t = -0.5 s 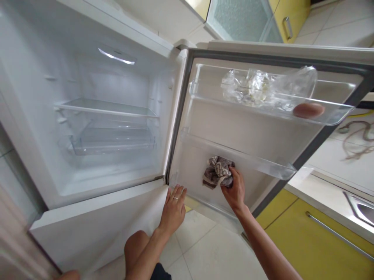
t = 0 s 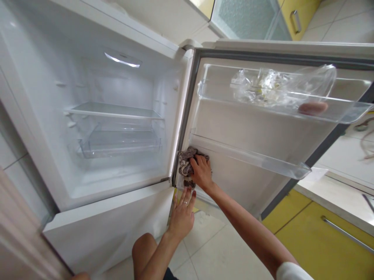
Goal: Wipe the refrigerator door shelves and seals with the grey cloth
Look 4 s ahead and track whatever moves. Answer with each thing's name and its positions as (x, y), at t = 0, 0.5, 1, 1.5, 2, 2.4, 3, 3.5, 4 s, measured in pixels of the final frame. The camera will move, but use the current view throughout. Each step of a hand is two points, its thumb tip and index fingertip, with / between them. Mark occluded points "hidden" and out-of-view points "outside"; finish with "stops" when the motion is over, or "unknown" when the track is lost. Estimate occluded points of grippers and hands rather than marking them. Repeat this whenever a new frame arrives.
grey patterned cloth: (189, 164) (186, 181) (210, 197) (233, 206) (243, 194) (287, 211) (257, 231) (244, 239) (205, 208)
white refrigerator door with clear shelves: (251, 140) (251, 138) (247, 137) (242, 133) (241, 132) (242, 133) (234, 131) (235, 134) (243, 132)
left hand: (187, 212)/(195, 192) (183, 216)/(193, 198) (184, 213)/(192, 195) (188, 211)/(192, 194) (191, 211)/(193, 195) (190, 210)/(192, 194) (193, 204)/(193, 193) stops
right hand: (193, 171)/(189, 160) (189, 191)/(185, 182) (215, 206)/(208, 200) (242, 217)/(232, 208) (250, 200)/(248, 186) (292, 220)/(300, 209) (263, 236)/(268, 220) (242, 242)/(258, 237) (201, 220)/(207, 206)

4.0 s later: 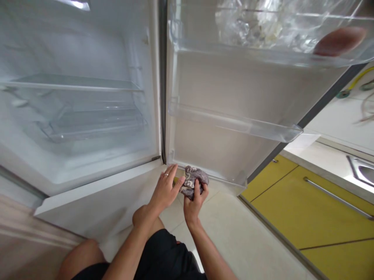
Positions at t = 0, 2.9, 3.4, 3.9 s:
grey patterned cloth: (194, 181) hidden hidden (182, 188)
white refrigerator door with clear shelves: (234, 97) (237, 106) (232, 104) (235, 101)
right hand: (190, 192)/(195, 180) (280, 164)/(275, 170) (280, 165)/(272, 171) (282, 167)/(273, 172)

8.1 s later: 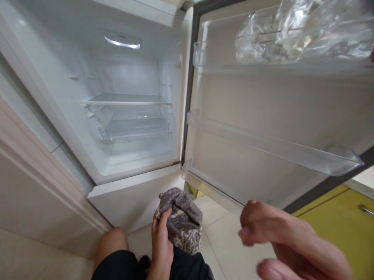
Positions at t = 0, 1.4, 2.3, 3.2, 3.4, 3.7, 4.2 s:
grey patterned cloth: (181, 219) (289, 188) (192, 135) (216, 166) (230, 166) (275, 172) outside
white refrigerator door with clear shelves: (263, 117) (269, 119) (271, 115) (266, 119) (263, 120) (256, 117) (248, 121)
left hand: (169, 209)/(165, 206) (208, 185)/(211, 175) (219, 189)/(222, 184) (214, 197)/(221, 180) (215, 197)/(222, 180) (218, 193)/(224, 182) (220, 185)/(220, 187)

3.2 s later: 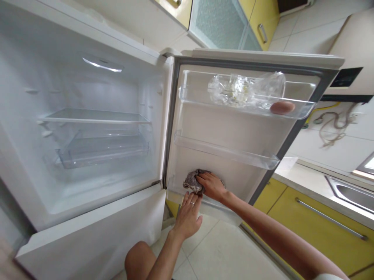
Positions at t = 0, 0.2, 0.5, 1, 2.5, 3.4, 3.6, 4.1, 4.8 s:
grey patterned cloth: (198, 181) (209, 181) (243, 181) (304, 176) (176, 152) (230, 175) (247, 180) (296, 178) (246, 146)
white refrigerator door with clear shelves: (231, 138) (229, 139) (224, 137) (219, 140) (230, 150) (223, 146) stops
left hand: (198, 215)/(202, 195) (198, 214)/(203, 196) (201, 209)/(206, 197) (203, 201)/(203, 203) (203, 214)/(201, 200) stops
right hand: (201, 185)/(195, 179) (216, 187)/(209, 177) (248, 188)/(245, 178) (285, 182)/(300, 182) (156, 157)/(159, 156) (232, 179)/(222, 172) (251, 185)/(243, 174) (293, 182)/(306, 173) (240, 146)/(228, 138)

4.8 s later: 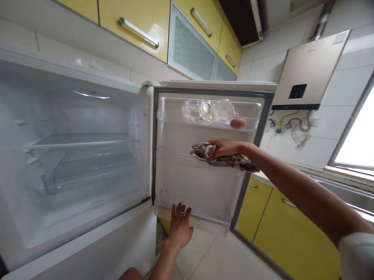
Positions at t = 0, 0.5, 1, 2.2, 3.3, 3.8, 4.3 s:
grey patterned cloth: (219, 156) (179, 154) (218, 160) (173, 141) (295, 160) (249, 176) (203, 193)
right hand: (213, 157)/(205, 150) (170, 153)/(163, 150) (210, 159)/(199, 158) (170, 135)/(166, 131) (288, 165)/(321, 145) unknown

